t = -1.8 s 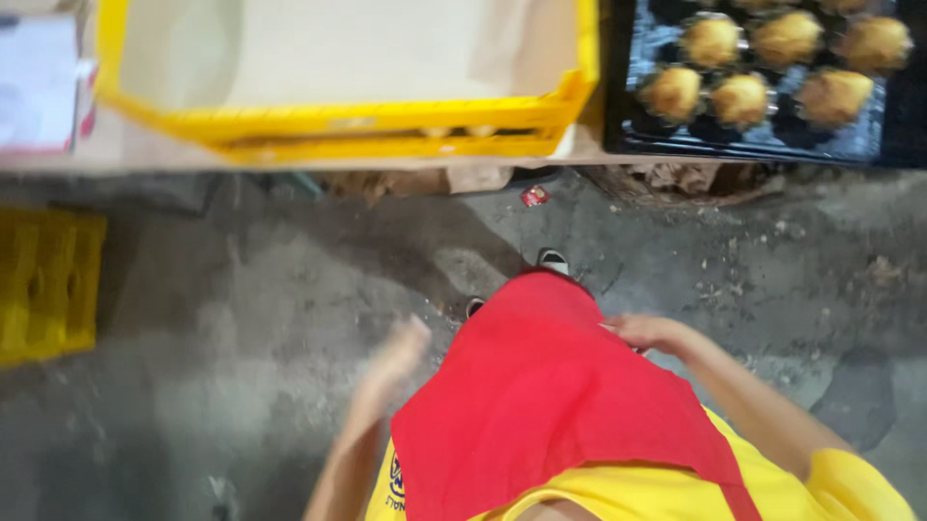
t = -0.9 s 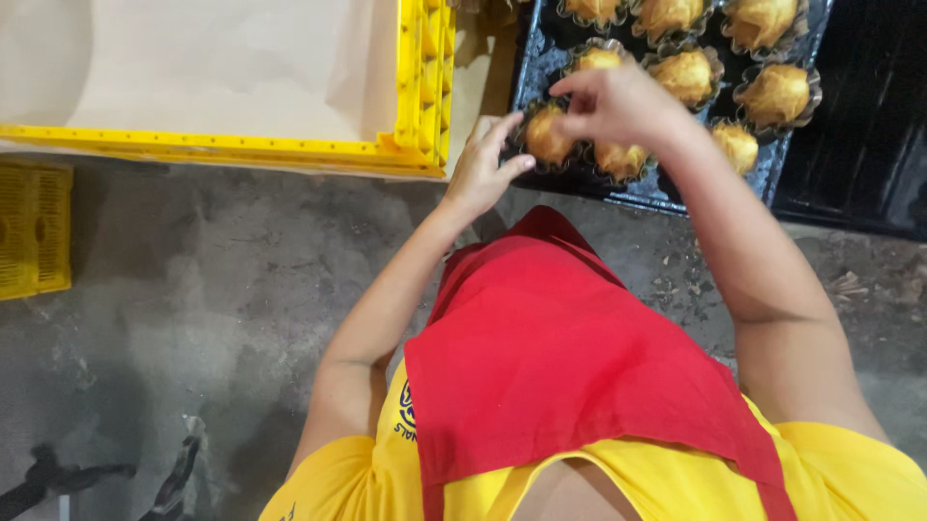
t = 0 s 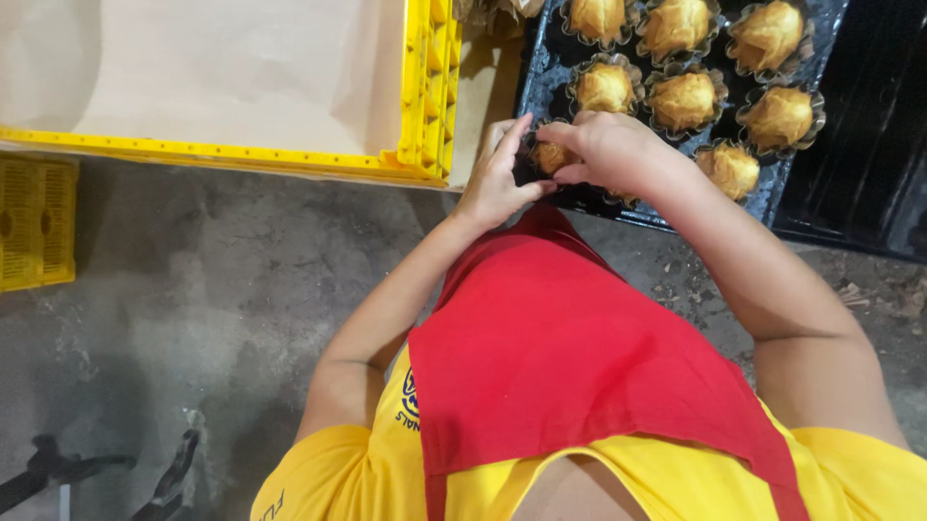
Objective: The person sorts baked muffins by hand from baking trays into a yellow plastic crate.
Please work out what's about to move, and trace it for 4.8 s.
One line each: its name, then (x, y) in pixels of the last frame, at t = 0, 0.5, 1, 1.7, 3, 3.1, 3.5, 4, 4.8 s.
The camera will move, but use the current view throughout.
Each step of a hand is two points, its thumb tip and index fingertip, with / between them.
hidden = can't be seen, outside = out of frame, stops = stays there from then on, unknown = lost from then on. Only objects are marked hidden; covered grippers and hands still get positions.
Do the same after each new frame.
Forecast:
golden muffin in leaf liner: (550, 152) (589, 114) (606, 156) (344, 43) (40, 17) stops
golden muffin in leaf liner: (623, 192) (623, 192) (661, 166) (591, 30) (100, 11) stops
golden muffin in leaf liner: (604, 88) (604, 88) (604, 88) (604, 88) (604, 88) (604, 88) (624, 119) (653, 120) (590, 21)
golden muffin in leaf liner: (597, 14) (597, 14) (597, 14) (597, 14) (597, 14) (597, 14) (597, 14) (597, 14) (612, 48)
left hand: (552, 191)/(527, 114) (561, 178)/(526, 94) (598, 155)/(598, 145) (392, 65)/(355, 13) outside (392, 55)/(396, 12) (581, 149)/(573, 109) (585, 141)/(557, 90) outside/(566, 29)
right hand: (559, 183)/(540, 134) (597, 138)/(575, 90) (636, 186)/(652, 133) (665, 26)/outside unknown

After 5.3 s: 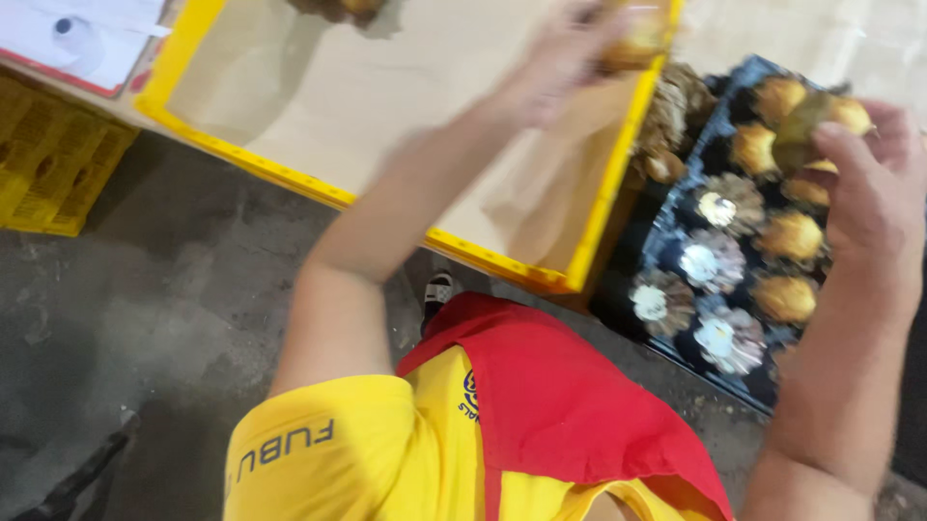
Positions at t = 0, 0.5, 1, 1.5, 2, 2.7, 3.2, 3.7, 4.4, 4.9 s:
golden muffin in leaf liner: (633, 39) (353, 49) (378, 12) stops
golden muffin in leaf liner: (826, 127) (396, 71) (428, 7) stops
golden muffin in leaf liner: (786, 295) (786, 295) (786, 295) (789, 248) hidden hidden (808, 123) (820, 120) (847, 16) (385, 93)
golden muffin in leaf liner: (791, 236) (791, 236) (791, 236) (791, 236) hidden hidden (858, 150) (880, 141) outside (442, 108)
left hand: (620, 27)/(616, 12) (375, 69)/(356, 32) (332, 70)/(317, 17) (700, 223)/(715, 210) (709, 245)/(703, 217) (737, 158)/(713, 156) (789, 106)/(785, 137) (804, 105)/(772, 123) (826, 32)/outside (387, 87)/(364, 64)
right hand: (821, 127)/(837, 110) (410, 108)/(419, 63) (422, 97)/(414, 50) (775, 282)/(780, 231) (755, 232)/(756, 199) (762, 146)/(765, 131) (817, 178)/(834, 128) (823, 160)/(843, 127) outside/(924, 55) (443, 122)/(463, 86)

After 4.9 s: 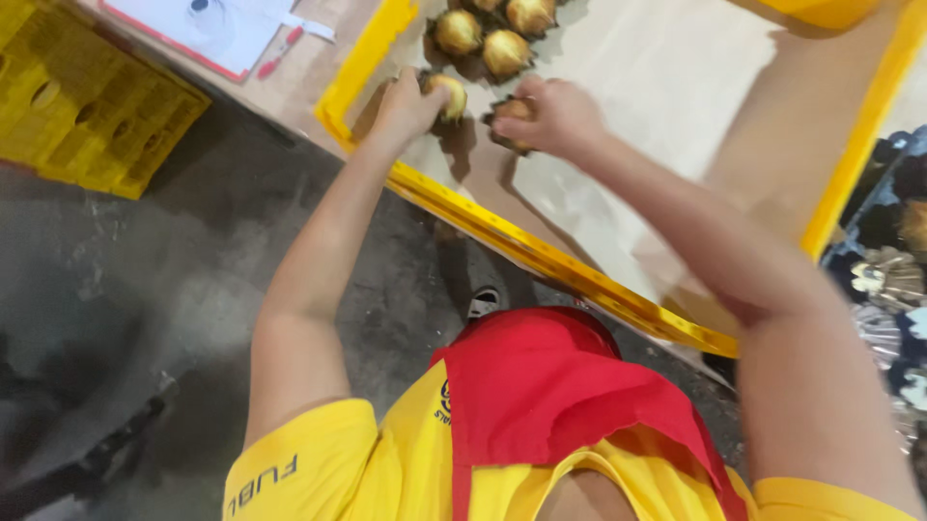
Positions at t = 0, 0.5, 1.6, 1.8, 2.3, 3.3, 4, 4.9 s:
golden muffin in leaf liner: (446, 97) (434, 76) (463, 71) stops
golden muffin in leaf liner: (513, 122) (471, 97) (517, 90) stops
golden muffin in leaf liner: outside outside outside outside outside (911, 86) (476, 131) (431, 120)
golden muffin in leaf liner: outside outside outside outside outside outside (549, 170) (497, 144)
left hand: (446, 90)/(424, 65) (449, 102)/(437, 55) (823, 214)/(824, 198) (839, 222)/(844, 202) (896, 150)/(862, 141) (833, 53)/(807, 87) (471, 113)/(447, 93) (474, 153)/(459, 152)
right hand: (503, 132)/(525, 96) (497, 132)/(492, 74) unknown

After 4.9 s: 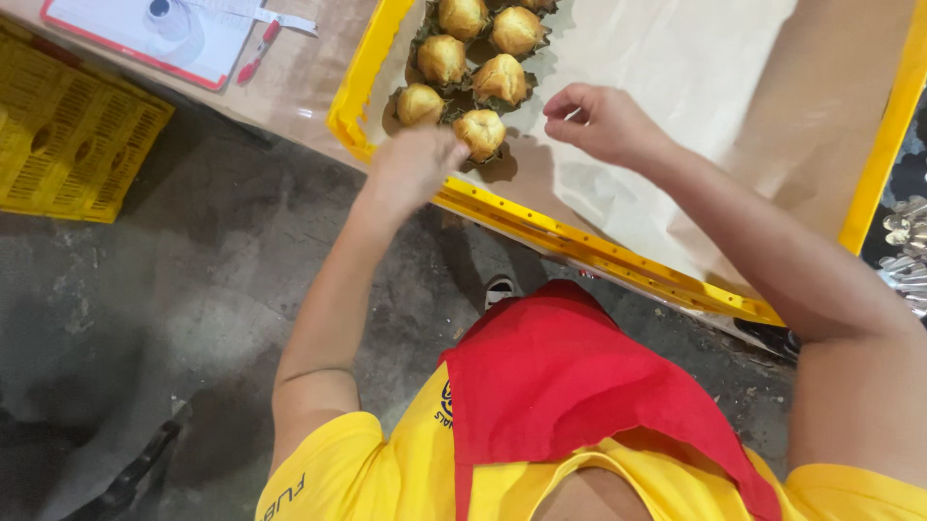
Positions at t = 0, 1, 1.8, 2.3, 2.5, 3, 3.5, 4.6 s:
left hand: (455, 145)/(439, 146) (497, 213)/(486, 206) (493, 218)/(488, 201) (470, 211)/(469, 190) (470, 208)/(469, 185) (471, 206)/(469, 181) (467, 209)/(465, 185) (776, 197)/(776, 189)
right hand: (549, 129)/(549, 113) (537, 113)/(523, 104) (566, 90)/(550, 85) (570, 92)/(558, 85) (561, 155)/(543, 163) (559, 130)/(546, 139) (591, 102)/(572, 130) (834, 189)/(889, 145)

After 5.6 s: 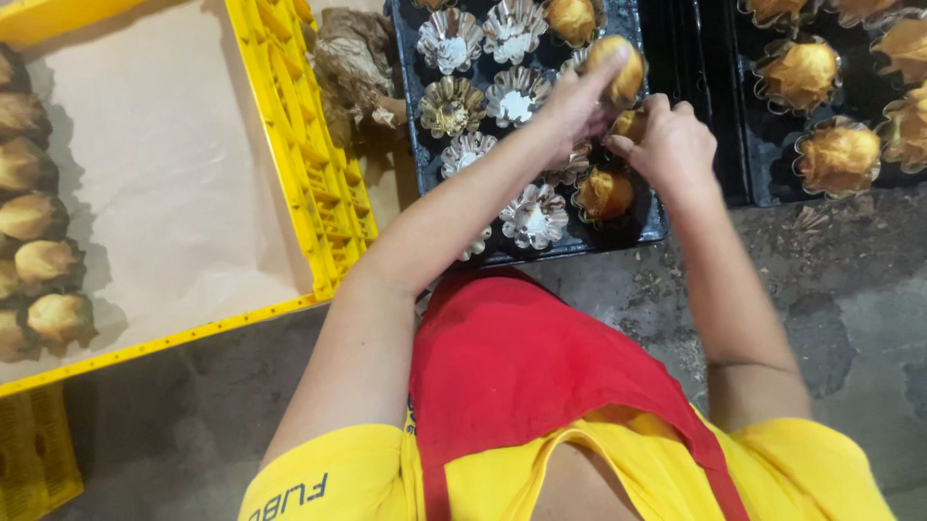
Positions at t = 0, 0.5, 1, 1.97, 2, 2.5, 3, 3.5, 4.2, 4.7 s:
golden muffin in leaf liner: (614, 69) (673, 57) (461, 72) (109, 97) (112, 96) (45, 111) outside outside hidden hidden
golden muffin in leaf liner: (630, 127) (740, 120) (547, 120) (97, 119) (85, 123) (71, 138) outside outside hidden hidden
golden muffin in leaf liner: (571, 16) (571, 16) (571, 16) (571, 16) (571, 16) (571, 16) (571, 16) (574, 54) (608, 28) (317, 133)
left hand: (623, 57)/(616, 70) (692, 52)/(683, 62) (384, 50)/(391, 39) (126, 59)/(119, 68) (127, 59)/(120, 69) (86, 57)/(87, 62) (396, 80)/(413, 72) (534, 96)/(563, 80) (551, 52)/(543, 47) (355, 95)/(318, 45)
right hand: (608, 151)/(648, 115) (712, 144)/(715, 128) (493, 32)/outside (159, 135)/(138, 83) (151, 139)/(125, 86) (121, 151)/(59, 99) (582, 27)/(590, 24) (584, 66)/(591, 34) (636, 15)/(630, 8) (364, 27)/(351, 15)

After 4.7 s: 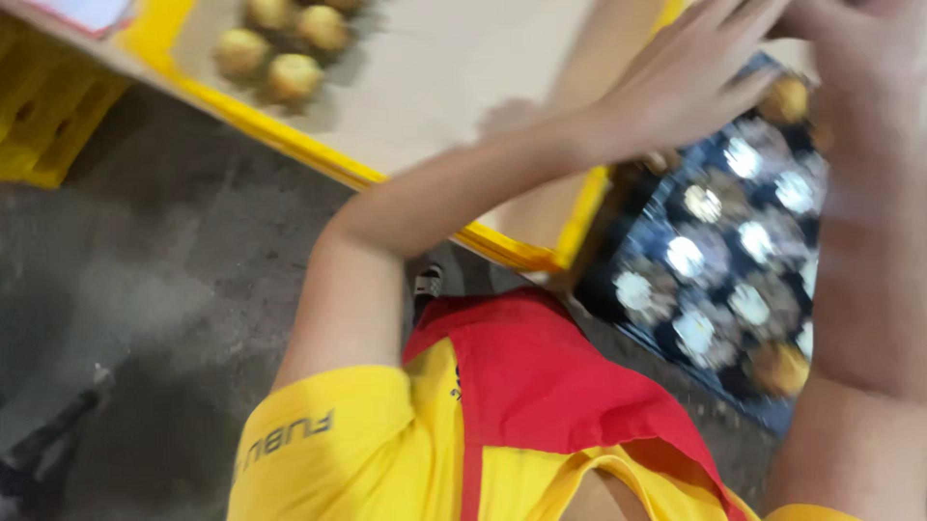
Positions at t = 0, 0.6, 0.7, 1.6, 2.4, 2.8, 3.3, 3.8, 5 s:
golden muffin in leaf liner: (673, 86) (368, 0) (366, 0) hidden hidden hidden (323, 24) stops
golden muffin in leaf liner: (779, 369) hidden hidden (806, 326) (749, 182) (291, 119) (268, 108) (379, 59) (368, 79)
left hand: (767, 71)/(780, 3) (354, 202)/(367, 191) (367, 196)/(380, 186) (720, 340)/(758, 325) (747, 196)/(744, 125) (376, 152)/(318, 86) (253, 120)/(252, 89) (367, 51)/(371, 38) (403, 202)/(365, 115)
right hand: (786, 14)/outside (390, 23)/outside (395, 28)/outside (767, 335)/(804, 297) (757, 245)/(820, 129) (355, 72)/(345, 63) (302, 140)/(278, 71) (386, 72)/(410, 66) (451, 92)/(445, 87)

